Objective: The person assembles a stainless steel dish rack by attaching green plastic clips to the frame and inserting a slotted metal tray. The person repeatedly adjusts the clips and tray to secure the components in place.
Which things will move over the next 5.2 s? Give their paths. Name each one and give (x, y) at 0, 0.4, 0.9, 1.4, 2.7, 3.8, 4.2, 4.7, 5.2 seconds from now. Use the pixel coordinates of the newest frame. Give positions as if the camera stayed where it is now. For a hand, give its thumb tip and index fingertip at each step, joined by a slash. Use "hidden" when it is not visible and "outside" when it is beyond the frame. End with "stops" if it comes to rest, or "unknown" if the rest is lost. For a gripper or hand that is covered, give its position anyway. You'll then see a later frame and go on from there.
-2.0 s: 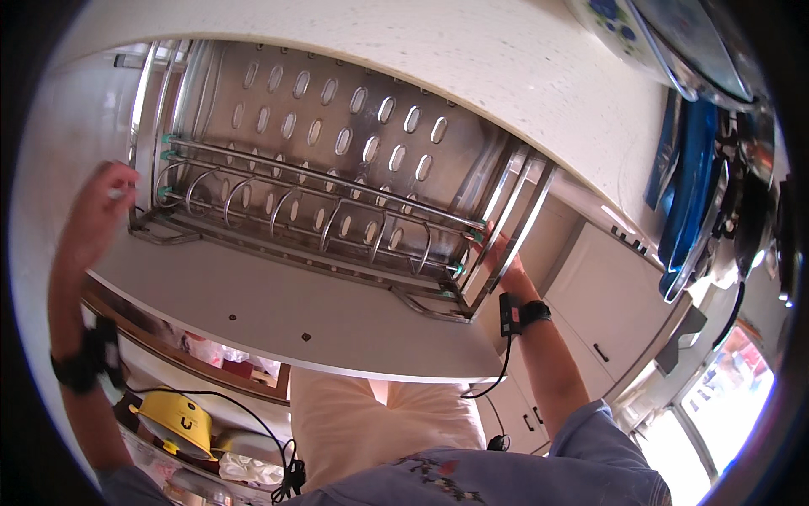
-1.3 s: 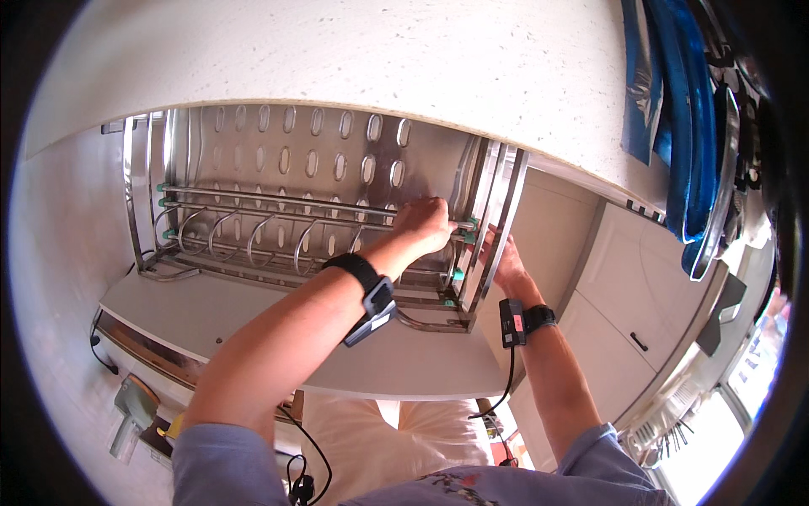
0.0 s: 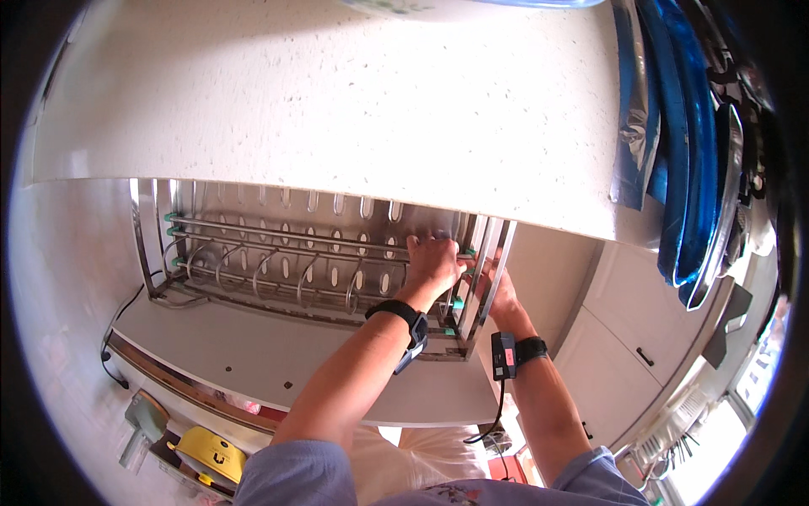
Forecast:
left hand: (463, 265)/(450, 261) (462, 262)/(451, 263) (460, 263)/(452, 262) (453, 259)/(458, 250) (441, 244)/(458, 232) (445, 235)/(434, 231) (458, 237)/(448, 240) stops
right hand: (494, 253)/(470, 259) (479, 255)/(470, 256) (484, 260)/(479, 253) (508, 252)/(487, 245) (489, 252)/(479, 238) (469, 250)/(461, 243) (473, 257)/(465, 251) (473, 254)/(467, 250) (468, 253)/(465, 248)

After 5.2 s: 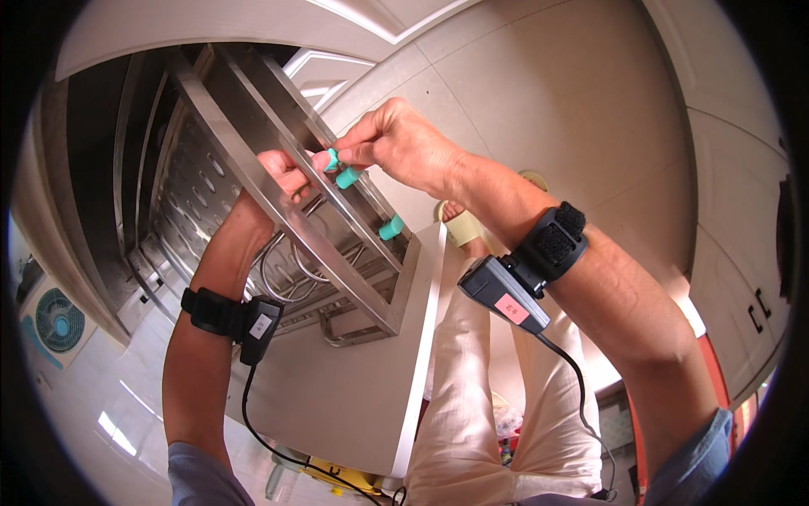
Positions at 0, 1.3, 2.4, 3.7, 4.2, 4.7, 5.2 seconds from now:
green plastic clip: (330, 159) (326, 166) (335, 163) (347, 157) stops
left hand: (325, 156)/(327, 169) (314, 183)/(317, 162) (327, 161)/(338, 157) (324, 165)/(330, 150) (198, 290)/(207, 256) (229, 489)/(217, 462) (341, 440)/(340, 416)
right hand: (341, 158)/(333, 156) (334, 162)/(330, 150) (332, 154)/(349, 154) (373, 132)/(379, 131) (585, 282)/(569, 253) unknown

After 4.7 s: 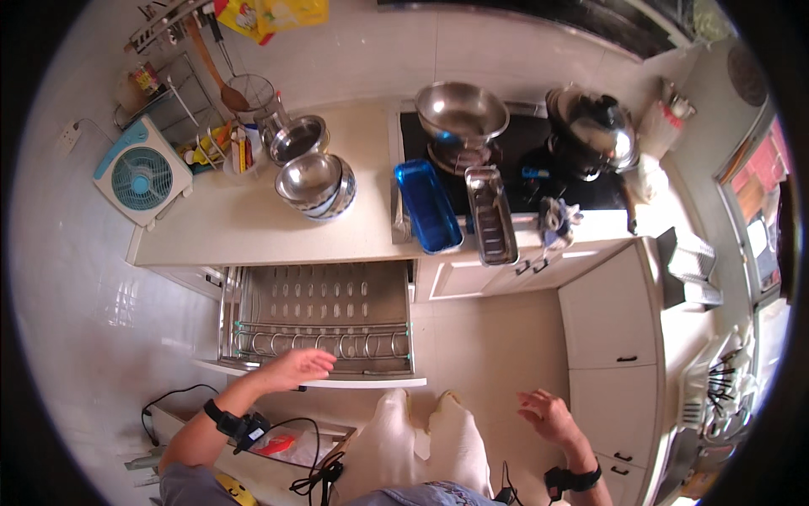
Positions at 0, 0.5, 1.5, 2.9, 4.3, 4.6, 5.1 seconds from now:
slotted V-shaped metal tray: (689, 268) (689, 268) (689, 268) (698, 269) (474, 358) (449, 404) (692, 277)
left hand: (326, 375)/(335, 361) (353, 411)/(360, 400) (389, 412)/(389, 401) (503, 419)/(485, 405) outside/(433, 484) outside/(428, 489) (426, 489)/(431, 470)
right hand: (520, 413)/(521, 398) (582, 432)/(589, 414) (670, 348)/(659, 351) (688, 292)/(689, 285) (605, 417)/(588, 414) (591, 439)/(572, 436) (676, 397)/(681, 381)

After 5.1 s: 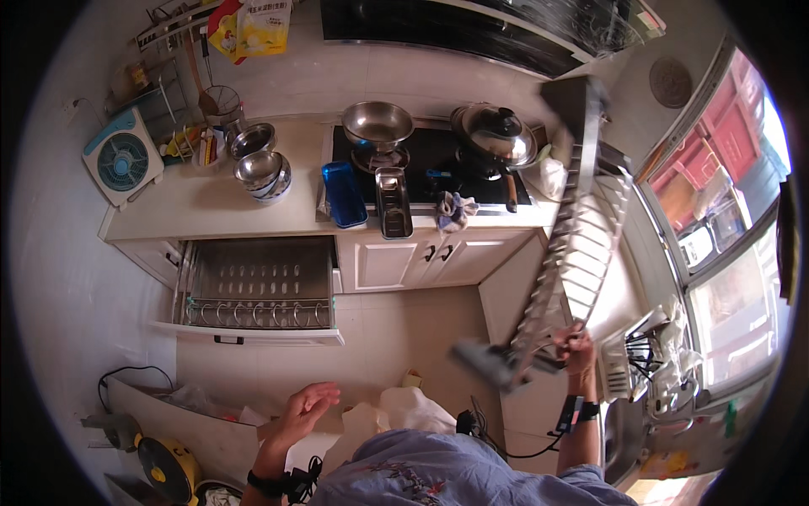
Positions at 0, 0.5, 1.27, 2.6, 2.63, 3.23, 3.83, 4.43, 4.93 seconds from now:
slotted V-shaped metal tray: (569, 240) (514, 260) (230, 358) (199, 265) (200, 266) (219, 262) (234, 261) (240, 265) (234, 267)
left hand: (332, 401)/(336, 385) (359, 409)/(353, 388) (269, 394)/(276, 374) (252, 298)/(248, 291) (253, 297)/(248, 290) (262, 281)/(258, 276) (261, 281)/(260, 282) (267, 288)/(266, 290) (259, 286)/(256, 288)
right hand: (572, 344)/(574, 331) (568, 349)/(566, 337) (354, 328)/(343, 325) (307, 276)/(316, 269) (304, 276)/(315, 276) (295, 280)/(299, 288) (306, 275)/(308, 275) (311, 280)/(315, 276) (305, 278)/(307, 279)

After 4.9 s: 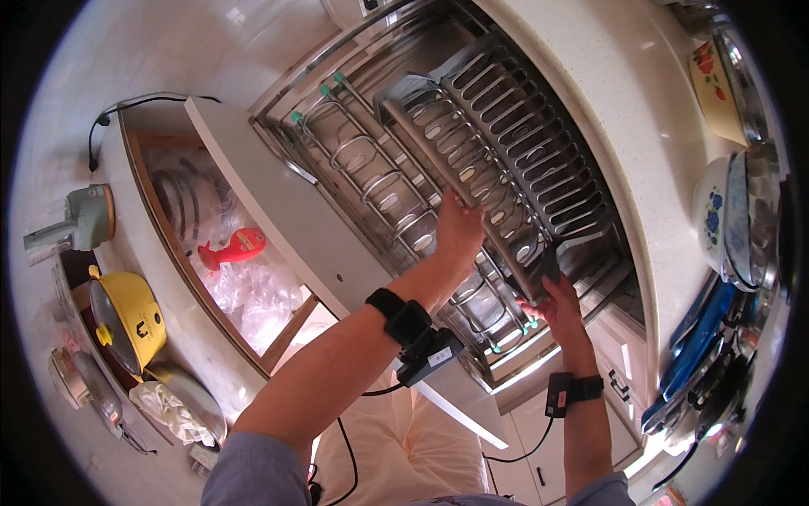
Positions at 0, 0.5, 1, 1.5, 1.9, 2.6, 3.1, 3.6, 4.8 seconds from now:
slotted V-shaped metal tray: (493, 162) (499, 160) (508, 161) (505, 170) (508, 168) (505, 172) (508, 176) (500, 169) (466, 203)
left hand: (483, 210)/(473, 198) (480, 208)/(473, 195) (476, 209)/(472, 195) (477, 210)/(473, 198) (478, 209)/(474, 198) (480, 208)/(473, 195) (480, 208)/(474, 199) (484, 208)/(474, 196) (508, 361)/(525, 311)
right hand: (547, 282)/(544, 272) (548, 285)/(546, 272) (547, 286)/(547, 269) (547, 287)/(549, 268) (549, 287)/(550, 269) (554, 282)/(550, 268) (555, 270)/(554, 251) (559, 272)/(558, 250) (584, 323)/(557, 304)

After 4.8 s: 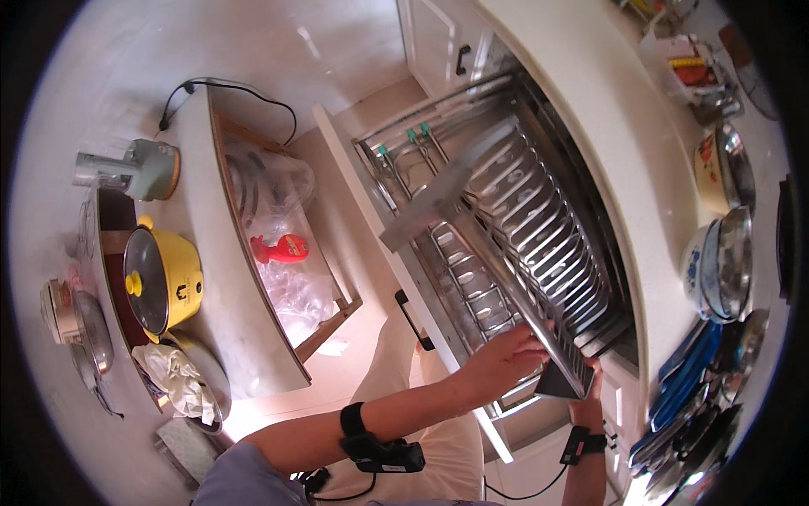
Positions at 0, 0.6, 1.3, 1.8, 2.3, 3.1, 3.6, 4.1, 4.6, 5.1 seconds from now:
slotted V-shaped metal tray: (512, 247) (575, 323) (574, 439) (621, 469) (618, 480) (658, 406) hidden (678, 115) (607, 123) (490, 215)
left hand: (538, 358)/(552, 325) (389, 425)/(443, 403) (142, 445)/(226, 405) (180, 368)/(250, 319) (83, 303)/(126, 212) (89, 155)/(96, 183) (73, 203)/(92, 235) (136, 248)/(200, 339) (213, 224)/(285, 219) (322, 288)/(349, 195)
right hand: (588, 358)/(567, 342) (621, 426)/(595, 408) (646, 470)/(682, 405) (679, 481)/(722, 424) (668, 466)/(726, 425) (733, 417)/(754, 355) unknown

